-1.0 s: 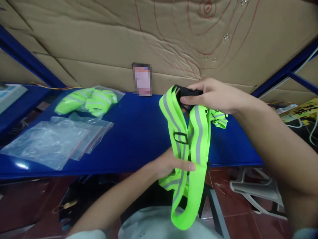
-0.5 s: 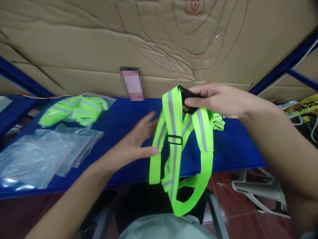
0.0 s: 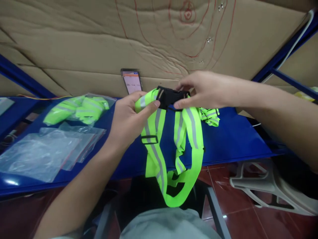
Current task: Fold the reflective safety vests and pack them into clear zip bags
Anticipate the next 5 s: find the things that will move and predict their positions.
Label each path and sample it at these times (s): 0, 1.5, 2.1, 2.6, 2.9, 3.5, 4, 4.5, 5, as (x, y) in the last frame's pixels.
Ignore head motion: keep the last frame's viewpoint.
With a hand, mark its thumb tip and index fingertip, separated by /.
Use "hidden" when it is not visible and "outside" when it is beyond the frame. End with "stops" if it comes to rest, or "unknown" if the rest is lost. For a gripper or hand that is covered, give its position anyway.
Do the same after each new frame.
neon green reflective strap vest: (171, 136) (162, 140) (160, 141) (164, 149) (160, 150) (144, 138) (166, 146) (154, 143) (165, 138)
left hand: (161, 103)/(156, 102) (122, 115)/(126, 114) (119, 119)/(120, 125) (135, 128)/(137, 127) (129, 147)/(132, 127) (178, 173)/(181, 138) (180, 164)/(173, 164) (158, 153)/(158, 137) (178, 139)/(161, 109)
right hand: (176, 107)/(180, 102) (202, 136)/(192, 119) (203, 137)/(193, 131) (166, 136)/(165, 127) (168, 131)/(169, 128) unknown

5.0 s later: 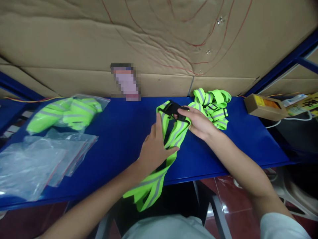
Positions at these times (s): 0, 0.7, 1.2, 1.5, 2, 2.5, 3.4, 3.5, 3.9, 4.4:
neon green reflective strap vest: (164, 149) (169, 150) (171, 156) (172, 153) (171, 160) (162, 160) (167, 143) (165, 148) (162, 147) (149, 150)
left hand: (180, 148)/(159, 114) (172, 137)/(161, 113) (176, 129)/(179, 125) (184, 138)/(183, 132) (168, 132)/(166, 135) (151, 145)/(147, 147) (137, 128)/(139, 108) (142, 128)/(140, 116) (135, 119)/(132, 120) (121, 117)/(124, 117)
right hand: (176, 110)/(179, 112) (183, 111)/(184, 114) (184, 111)/(184, 121) (185, 110)/(180, 121) (177, 127)/(178, 130) (191, 138)/(195, 140) (204, 129)/(196, 118) (199, 129)/(194, 118) (188, 116)/(193, 121) (188, 127)/(184, 119)

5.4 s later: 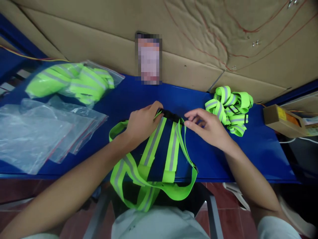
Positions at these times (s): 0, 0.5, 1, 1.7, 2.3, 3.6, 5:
neon green reflective strap vest: (157, 156) (157, 165) (160, 160) (166, 159) (169, 160) (174, 154) (174, 152)
left hand: (161, 115)/(160, 110) (177, 126)/(172, 102) (181, 129)/(183, 106) (180, 137)/(182, 120) (178, 140)/(184, 134) (193, 148)/(197, 141) (191, 237)/(198, 214)
right hand: (185, 124)/(184, 119) (175, 117)/(175, 122) (190, 112)/(192, 118) (191, 115)/(185, 108) (188, 119)/(182, 110) (189, 122)/(178, 117) (183, 124)/(178, 109)

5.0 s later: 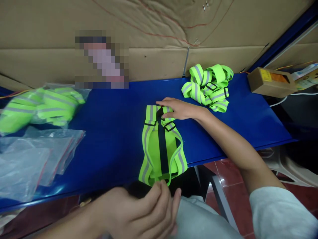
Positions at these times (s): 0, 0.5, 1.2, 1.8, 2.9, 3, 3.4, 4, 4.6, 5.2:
neon green reflective strap vest: (161, 146) (160, 143) (162, 146) (162, 147) (154, 147) (154, 147) (153, 149) (153, 150) (156, 148) (158, 142)
left hand: (174, 221)/(181, 198) (164, 190)/(177, 164) (149, 146)/(148, 133) (177, 160)/(189, 149) (177, 184)/(186, 154) (177, 185)/(186, 154) (176, 169)/(184, 152) (178, 177)/(186, 158) (176, 177)/(178, 170) (146, 120)/(154, 114)
right hand: (163, 117)/(155, 104) (162, 117)/(154, 105) (163, 117)/(157, 107) (162, 117)/(156, 108) (150, 131)/(148, 122) (152, 133)/(150, 109) (151, 127)/(151, 120) (154, 137)/(150, 132) (154, 141)/(159, 133) (164, 116)/(159, 116)

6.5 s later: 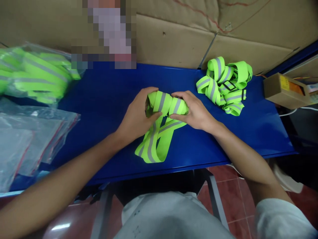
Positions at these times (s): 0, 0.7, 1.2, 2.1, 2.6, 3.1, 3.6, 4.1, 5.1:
neon green reflective strap vest: (161, 121) (171, 115) (176, 111) (176, 110) (175, 110) (162, 119) (164, 120) (162, 118) (170, 124)
left hand: (162, 113)/(158, 91) (171, 121)/(165, 98) (154, 139)/(160, 134) (154, 128)/(163, 114) (167, 143)/(174, 124) (163, 151)/(169, 131) (166, 117)/(168, 109) (172, 112)/(171, 104) (173, 109)/(172, 100)
right hand: (170, 117)/(171, 98) (175, 107)/(178, 90) (184, 102)/(185, 92) (181, 101)/(184, 94) (181, 105)/(180, 88) (176, 114)/(156, 110) (164, 125)/(158, 124) (162, 122)/(164, 101) (163, 122)/(161, 114)

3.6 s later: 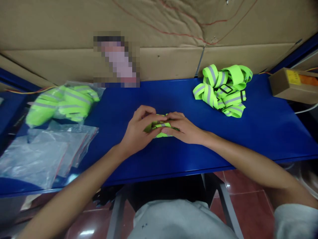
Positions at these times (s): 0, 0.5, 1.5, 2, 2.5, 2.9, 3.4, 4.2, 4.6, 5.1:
neon green reflective strap vest: (162, 127) (161, 125) (168, 131) (163, 131) (156, 167) (157, 163) (158, 151) (166, 135) (164, 138) (162, 139)
clear zip bag: (32, 161) (32, 161) (32, 161) (25, 161) (120, 143) (126, 135) (128, 124) (125, 145) (119, 148) (114, 151)
left hand: (163, 124)/(164, 117) (170, 120)/(170, 112) (167, 117)/(166, 109) (52, 167)/(47, 164) (141, 148)/(136, 149) (141, 139)/(140, 137) (133, 137)/(133, 131) (144, 141)/(137, 134) (143, 145)/(132, 133) (146, 158)/(151, 148)
right hand: (161, 132)/(158, 131) (161, 129)/(162, 111) (162, 129)/(160, 123) (162, 130)/(160, 122) (159, 165)/(146, 150) (162, 167)/(147, 155) (159, 153)/(151, 140) (164, 133)/(160, 122) (162, 137)/(158, 123) (159, 137)/(158, 127)

